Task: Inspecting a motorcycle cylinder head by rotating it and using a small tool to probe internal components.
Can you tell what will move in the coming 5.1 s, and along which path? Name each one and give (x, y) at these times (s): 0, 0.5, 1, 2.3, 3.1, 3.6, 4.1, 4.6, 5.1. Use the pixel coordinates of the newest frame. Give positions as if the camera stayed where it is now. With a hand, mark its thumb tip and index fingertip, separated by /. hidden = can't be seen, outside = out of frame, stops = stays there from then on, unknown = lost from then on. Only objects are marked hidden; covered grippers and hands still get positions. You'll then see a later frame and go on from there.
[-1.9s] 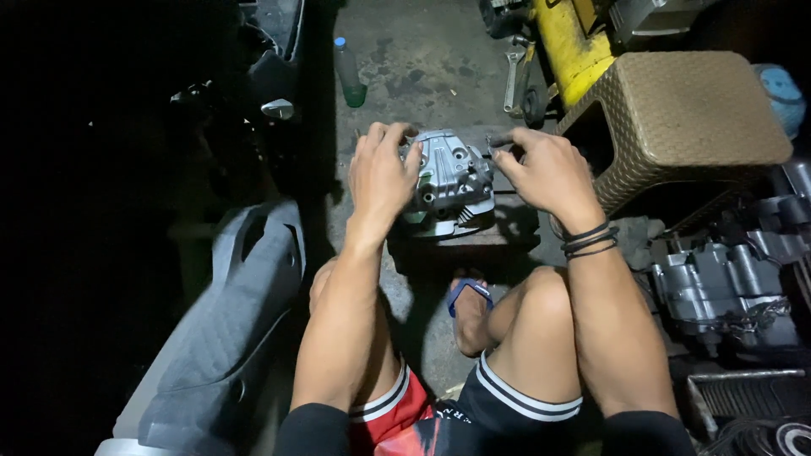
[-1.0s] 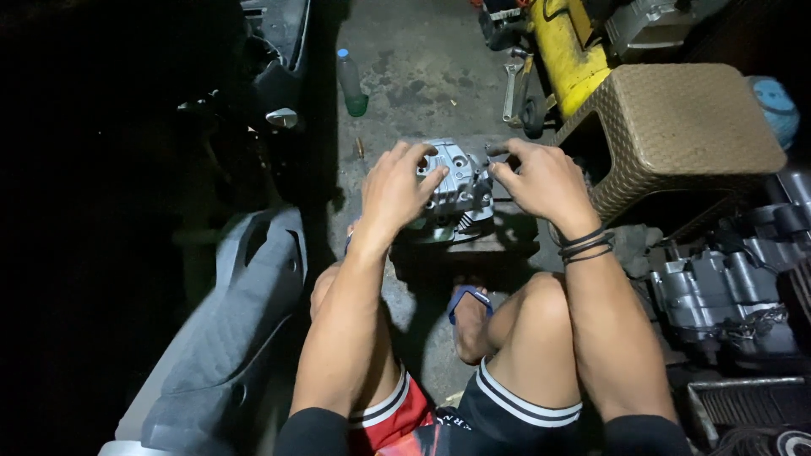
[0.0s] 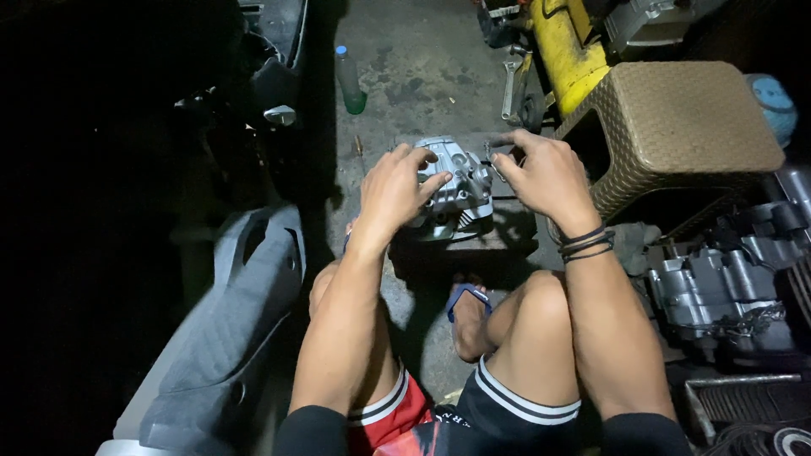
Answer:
small metal T-handle wrench: (488, 166) (470, 175) (471, 176) (480, 168) stops
left hand: (443, 177)/(431, 163) (450, 188)/(438, 167) (454, 185)/(454, 153) (418, 152)/(408, 129) (420, 152)/(408, 129) stops
right hand: (506, 159)/(506, 142) (497, 173)/(499, 159) (491, 172)/(506, 154) (494, 169)/(487, 161) (490, 169)/(486, 166) (491, 168)/(490, 158) (494, 164)/(492, 149) stops

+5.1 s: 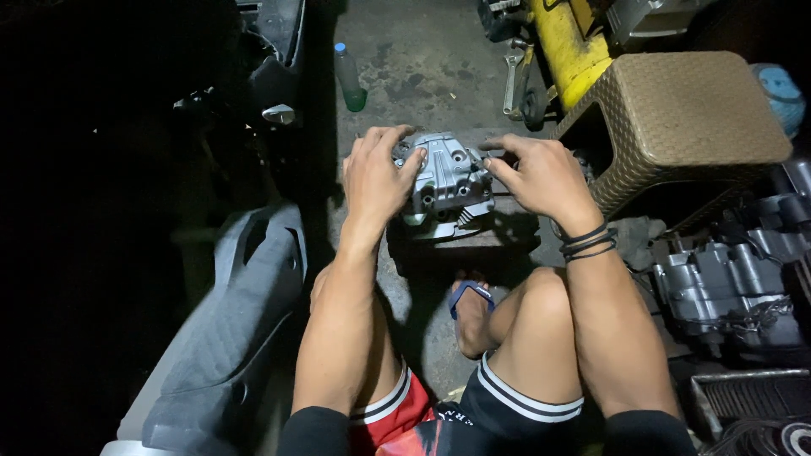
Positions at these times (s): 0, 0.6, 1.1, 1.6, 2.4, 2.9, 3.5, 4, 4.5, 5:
small metal T-handle wrench: (480, 162) (481, 162) (482, 162) (479, 167) (484, 166) (470, 171) (466, 171) (468, 176) stops
left hand: (421, 154)/(410, 131) (422, 154)/(411, 131) (422, 154)/(410, 131) (444, 182)/(446, 166) (393, 140)/(389, 124) (413, 191)/(411, 163) (409, 189)/(399, 165) stops
right hand: (495, 161)/(493, 144) (495, 159)/(494, 144) (497, 162)/(494, 145) (490, 172)/(489, 159) (500, 164)/(514, 183) (510, 174)/(507, 163) (488, 190)/(492, 175) (461, 193)/(463, 187) (442, 199)/(478, 166) (443, 202)/(475, 169)

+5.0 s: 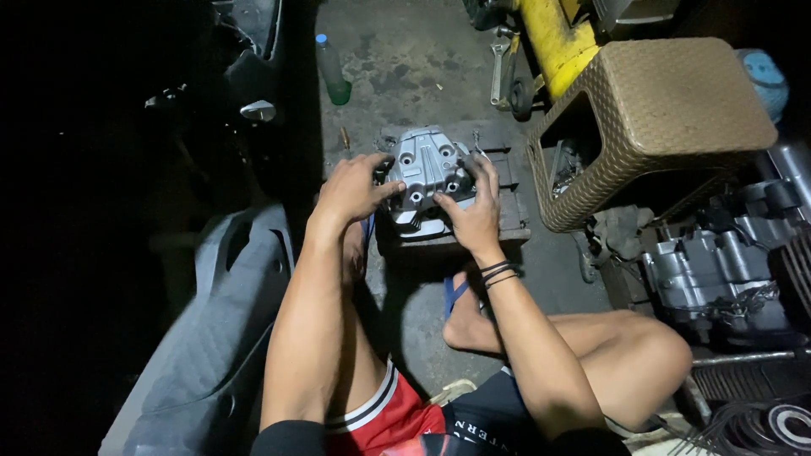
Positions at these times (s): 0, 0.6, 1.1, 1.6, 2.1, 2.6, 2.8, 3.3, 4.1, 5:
left hand: (398, 184)/(387, 161) (399, 184)/(388, 162) (397, 184)/(387, 163) (398, 185)/(387, 164) (398, 186)/(390, 163) (400, 185)/(404, 163) (401, 187)/(404, 164) (418, 189)/(407, 166) (421, 193)/(405, 165) (411, 197)/(405, 165)
right hand: (433, 196)/(465, 161) (433, 195)/(464, 163) (435, 195)/(464, 162) (435, 195)/(464, 161) (434, 194)/(463, 161) (442, 193)/(460, 171) (447, 190)/(455, 173) stops

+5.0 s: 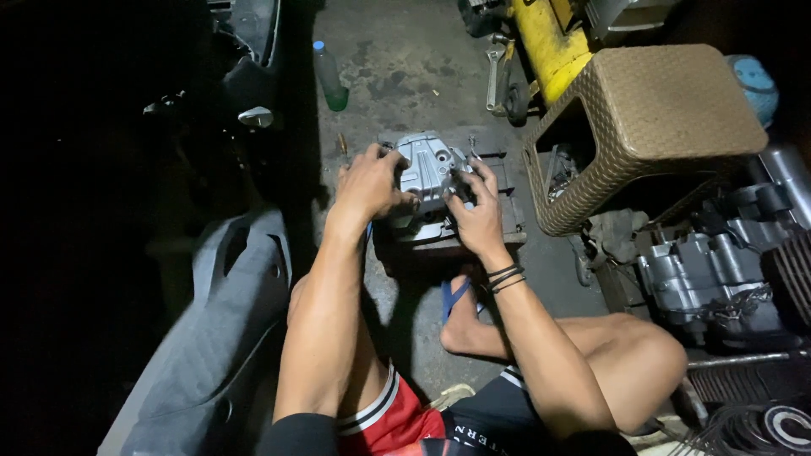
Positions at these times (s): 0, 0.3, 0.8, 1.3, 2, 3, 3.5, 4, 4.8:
right hand: (446, 195)/(454, 177) (447, 197)/(454, 180) (452, 191)/(453, 185) (447, 189)/(450, 181) (448, 191)/(449, 181) (439, 192)/(454, 175) (441, 184)/(458, 189) (430, 201)/(461, 163) (435, 195)/(460, 172)

